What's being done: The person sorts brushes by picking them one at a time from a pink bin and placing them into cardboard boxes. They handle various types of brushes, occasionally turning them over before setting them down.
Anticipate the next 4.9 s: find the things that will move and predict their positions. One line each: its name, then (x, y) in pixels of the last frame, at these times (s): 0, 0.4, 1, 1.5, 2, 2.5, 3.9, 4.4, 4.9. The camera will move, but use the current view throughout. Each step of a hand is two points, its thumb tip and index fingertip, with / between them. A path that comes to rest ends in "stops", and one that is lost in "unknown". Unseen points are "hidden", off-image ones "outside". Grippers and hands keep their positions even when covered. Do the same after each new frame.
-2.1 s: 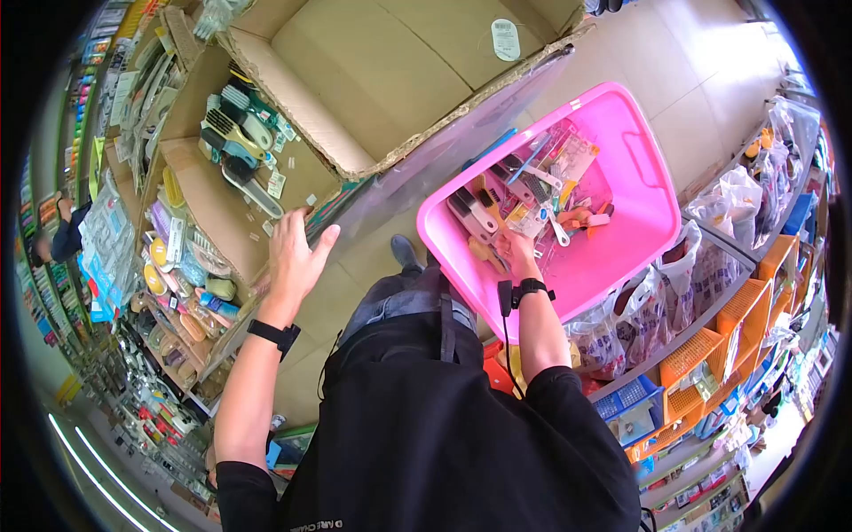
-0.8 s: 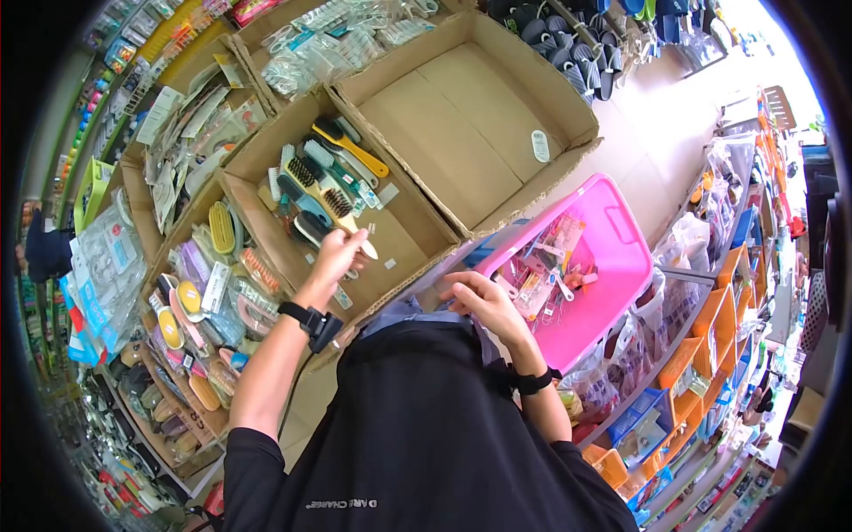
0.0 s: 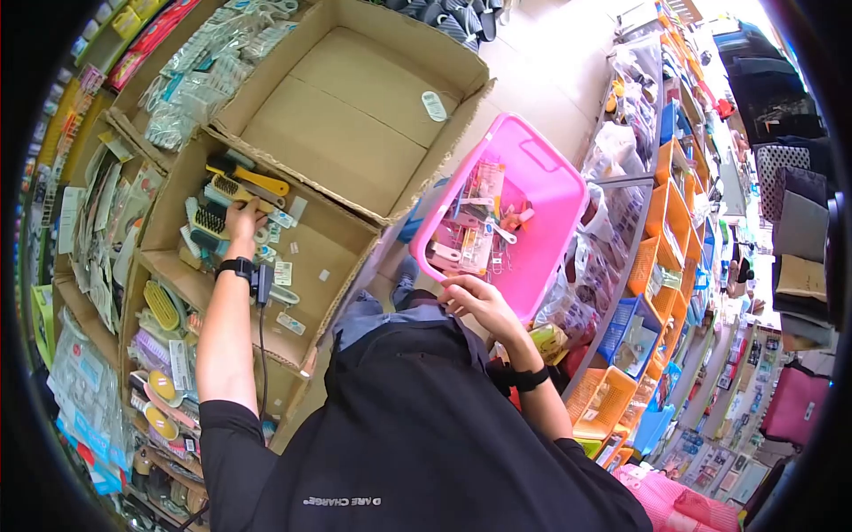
slim wooden brush with pale bristles: hidden hidden hidden (502, 225) (520, 206) (413, 189) (261, 198) stops
left hand: (257, 197)/(252, 198) (315, 242)/(302, 236) (382, 262)/(350, 249) (375, 262)/(351, 247) (375, 265)/(352, 247) (398, 254)/(387, 235) (317, 229)/(308, 226) (389, 245)/(355, 240) (383, 246)/(355, 242)
right hand: (454, 288)/(444, 285) (477, 261)/(469, 264) (506, 223)/(501, 230) (499, 220)/(498, 226) (519, 222)/(513, 224) (432, 251)/(441, 235) (472, 258)/(465, 255) (511, 234)/(514, 235) (509, 232)/(511, 234)

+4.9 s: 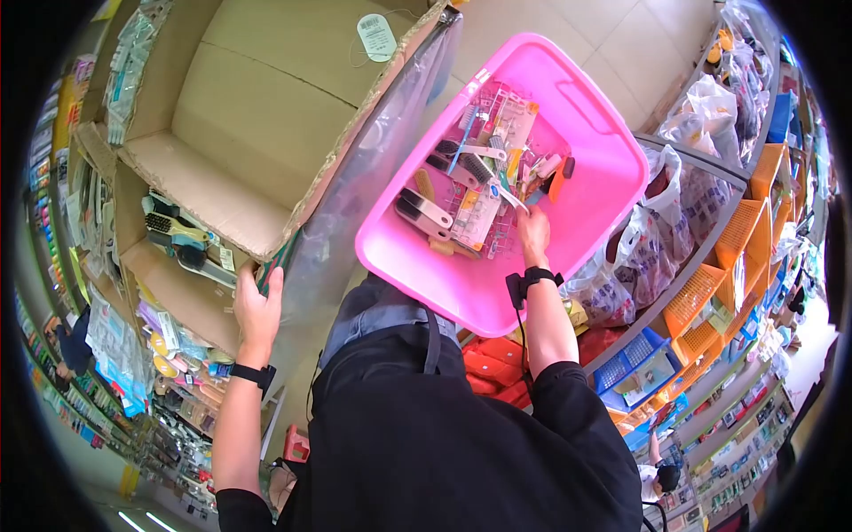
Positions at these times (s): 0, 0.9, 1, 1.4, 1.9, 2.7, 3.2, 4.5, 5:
white brush with grey bristles: (503, 192) (378, 270) (313, 302) (193, 309) (200, 261) (214, 253) stops
left hand: (277, 271)/(255, 258) (258, 326)/(234, 297) (266, 350)/(266, 320) (186, 318)/(199, 309) (201, 261)/(206, 256) (249, 307)/(242, 286) (261, 292)/(243, 278) (264, 283)/(250, 275) (264, 285)/(250, 276)
right hand: (519, 207)/(527, 207) (394, 339)/(390, 330) (341, 370)/(343, 362) (261, 370)/(261, 339) (270, 359)/(273, 331) (397, 298)/(398, 288) (460, 240)/(455, 243) (433, 242)/(443, 236) (450, 251)/(452, 250)

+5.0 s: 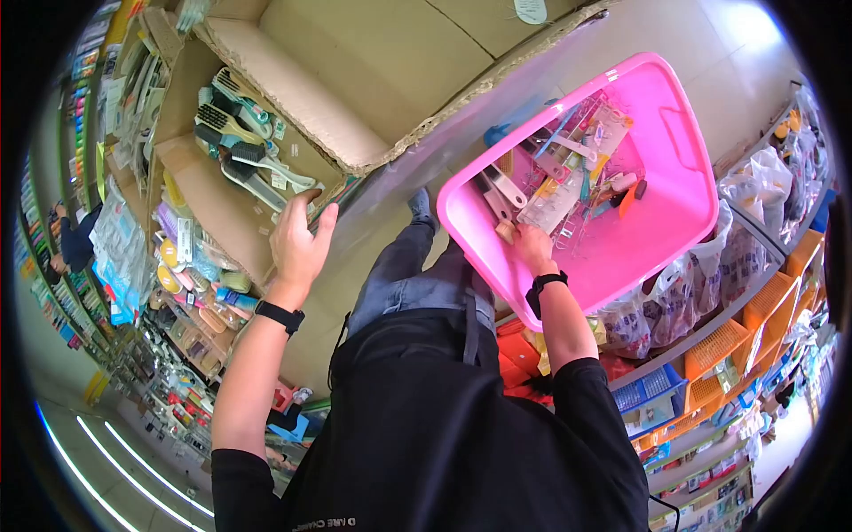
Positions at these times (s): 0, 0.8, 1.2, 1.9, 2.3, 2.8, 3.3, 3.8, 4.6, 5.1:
broad wooden brush: (510, 233) (490, 277) (316, 253) (239, 179) (249, 174) stops
pink brush with grey bristles: (493, 198) (493, 198) (493, 198) (493, 198) (493, 198) (493, 198) (494, 201) (491, 198) (519, 210) (412, 257)
left hand: (334, 207)/(316, 194) (348, 296)/(344, 251) (306, 280)/(316, 269) (251, 186)/(257, 184) (229, 196)/(226, 176) (337, 226)/(319, 200) (338, 212)/(320, 196) (337, 208)/(323, 198) (338, 222)/(321, 206) (336, 323)/(361, 305)
right hand: (516, 234)/(517, 234) (547, 279)/(527, 271) (377, 288)/(370, 266) (415, 301)/(410, 281) (458, 290)/(450, 275) (521, 244)/(514, 239) (496, 207)/(499, 205) (494, 212)/(500, 210) (531, 232)/(524, 236) (424, 319)/(414, 303)

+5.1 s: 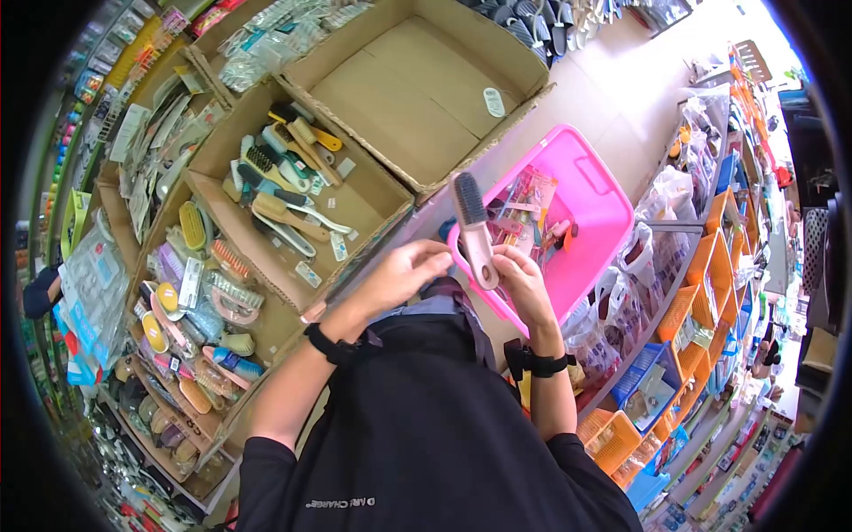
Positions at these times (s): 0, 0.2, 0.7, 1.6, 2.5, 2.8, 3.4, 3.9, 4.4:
pink brush with grey bristles: (475, 230) (412, 249) (364, 237) (285, 164) (310, 168) stops
cream brush with dark bristles: (478, 247) (478, 247) (478, 247) (478, 247) (478, 247) (477, 247) (467, 256) (467, 253) (504, 238)
left hand: (448, 258)/(453, 257) (414, 260)/(421, 264) (366, 248)/(373, 254) (288, 170)/(294, 171) (405, 213)/(384, 217) (402, 214)/(382, 219) (401, 215)/(382, 220) (400, 217)/(379, 223) (406, 214)/(387, 219)
right hand: (498, 256)/(485, 254) (440, 270)/(430, 270) (398, 261)/(392, 260) (450, 239)/(442, 239) (497, 254)/(494, 254) (486, 253)/(486, 250) (472, 261)/(476, 259) (469, 250)/(471, 257) (509, 242)/(506, 248)

